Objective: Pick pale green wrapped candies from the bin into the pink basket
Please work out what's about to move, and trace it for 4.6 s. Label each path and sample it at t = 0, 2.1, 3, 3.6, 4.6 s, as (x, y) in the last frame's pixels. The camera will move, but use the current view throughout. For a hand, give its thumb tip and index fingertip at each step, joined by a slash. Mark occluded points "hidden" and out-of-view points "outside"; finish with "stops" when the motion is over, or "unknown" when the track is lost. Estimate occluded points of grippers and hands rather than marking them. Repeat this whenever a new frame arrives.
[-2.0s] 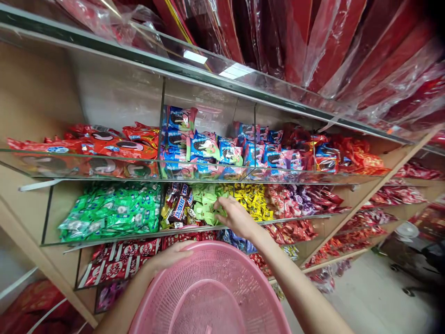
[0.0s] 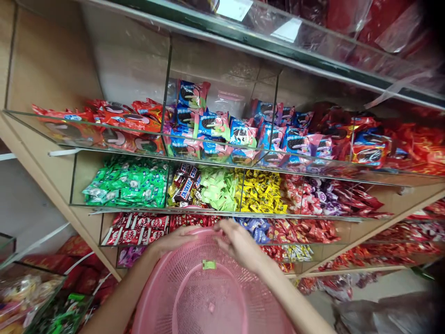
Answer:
pink plastic basket: (210, 289) (204, 284) (204, 276) (203, 286) (195, 300)
pale green wrapped candy: (209, 265) (202, 266) (198, 263) (201, 260) hidden
pale green wrapped candy: hidden hidden (205, 186) (207, 255) (206, 270)
left hand: (200, 238)/(205, 228) (192, 236)/(197, 228) (188, 236)/(193, 227) (190, 234)/(195, 226) (190, 245)/(199, 235)

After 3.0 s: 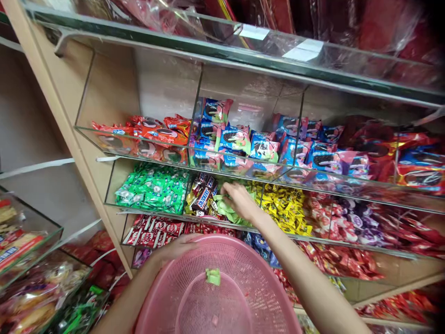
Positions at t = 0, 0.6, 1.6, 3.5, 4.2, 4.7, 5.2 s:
pink plastic basket: (216, 292) (215, 303) (206, 316) (204, 323) (208, 332) outside (219, 317)
pale green wrapped candy: (222, 196) (221, 269) (218, 286) hidden hidden hidden hidden
pale green wrapped candy: hidden hidden hidden (200, 300) (204, 302) (204, 305) (223, 292)
left hand: (202, 246)/(207, 237) (204, 243)/(210, 236) (204, 255)/(213, 246) (189, 265)/(197, 255) (192, 271)/(200, 259) (191, 275)/(199, 261) (190, 268)/(197, 253)
right hand: (227, 197)/(223, 197) (225, 275)/(226, 270) (229, 287)/(224, 285) (206, 302)/(204, 299) (205, 315)/(204, 305) (204, 317)/(203, 306) (228, 211)/(228, 209)

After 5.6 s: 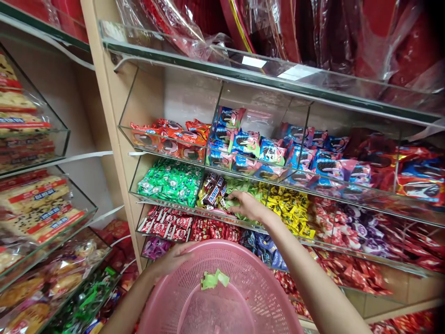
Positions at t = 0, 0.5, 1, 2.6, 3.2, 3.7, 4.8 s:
pink plastic basket: (218, 296) (219, 296) (220, 300) (223, 313) (223, 316) (220, 306) (222, 299)
pale green wrapped candy: (229, 204) (229, 204) (232, 202) (222, 277) (213, 284) (226, 281) (224, 277)
left hand: (195, 254)/(201, 244) (196, 254)/(202, 244) (196, 254)/(201, 243) (202, 258)/(207, 247) (204, 259)/(207, 248) (200, 258)/(204, 244) (197, 255)/(202, 243)
right hand: (227, 209)/(227, 201) (235, 206)/(231, 200) (236, 204)/(230, 196) (224, 270)/(220, 269) (218, 288)/(213, 282) (219, 262)/(216, 253) (248, 201)/(242, 199)

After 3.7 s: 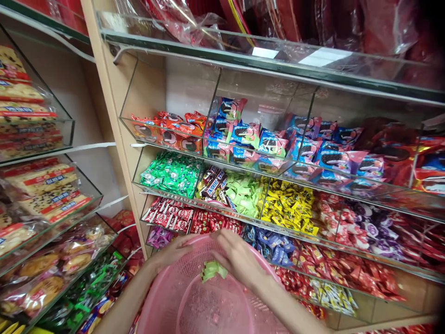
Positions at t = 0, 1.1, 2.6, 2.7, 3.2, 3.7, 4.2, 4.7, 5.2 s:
pink plastic basket: (214, 293) (216, 286) (214, 284) (214, 284) (214, 285) (214, 286) (214, 295) (213, 297) (213, 299)
pale green wrapped candy: hidden hidden hidden hidden (233, 197) (236, 192) (219, 264) (217, 276) (217, 268)
right hand: (214, 251)/(212, 243) (246, 194)/(241, 192) (236, 207)/(230, 193) (235, 209)/(230, 194) (236, 209)/(229, 193) (236, 200)/(231, 184) (226, 273)/(215, 261) (224, 284)/(217, 266) (226, 265)/(219, 263)

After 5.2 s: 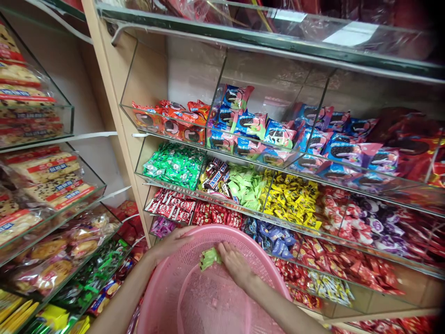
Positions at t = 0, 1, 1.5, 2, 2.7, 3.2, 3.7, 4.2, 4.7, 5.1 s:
pink plastic basket: (213, 286) (217, 279) (216, 277) (217, 276) (216, 275) (215, 274) (215, 274) (214, 272) (214, 271) (211, 277)
left hand: (195, 237)/(200, 227) (195, 236)/(200, 226) (193, 236)/(196, 225) (193, 235)/(197, 226) (195, 236)/(200, 228) (193, 236)/(199, 228) (194, 236)/(199, 227) (191, 238)/(196, 229) (188, 239)/(193, 228) (184, 241)/(190, 230)
right hand: (227, 255)/(220, 253) (252, 197)/(248, 198) (251, 199)/(248, 196) (250, 191)/(253, 188) (246, 189)/(247, 188) (246, 194)/(243, 195) (248, 197)/(242, 192) (248, 197)/(245, 194) (247, 199)/(241, 196) (249, 198)/(245, 198)

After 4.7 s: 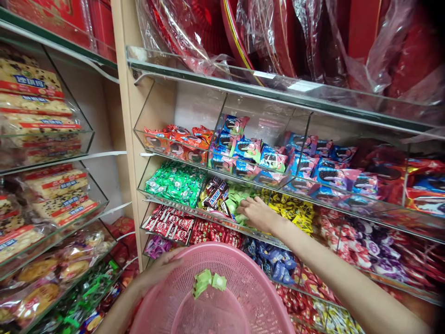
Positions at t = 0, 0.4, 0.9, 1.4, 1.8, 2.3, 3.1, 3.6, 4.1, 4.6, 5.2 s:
pink plastic basket: (212, 297) (209, 304) (207, 311) (205, 309) (204, 314) (207, 314) (207, 314) (206, 315) (207, 316) (206, 315) (210, 309)
pale green wrapped candy: hidden (243, 210) (251, 207) (217, 273) (205, 294) (211, 292) (211, 298) (210, 299) (209, 299) (208, 300) (213, 295)
right hand: (246, 217)/(241, 214) (248, 217)/(244, 216) (251, 211)/(253, 213) (219, 275)/(220, 282) (212, 293)/(208, 294) (210, 302)/(215, 281) (216, 288)/(213, 280) (216, 284)/(212, 279) unknown

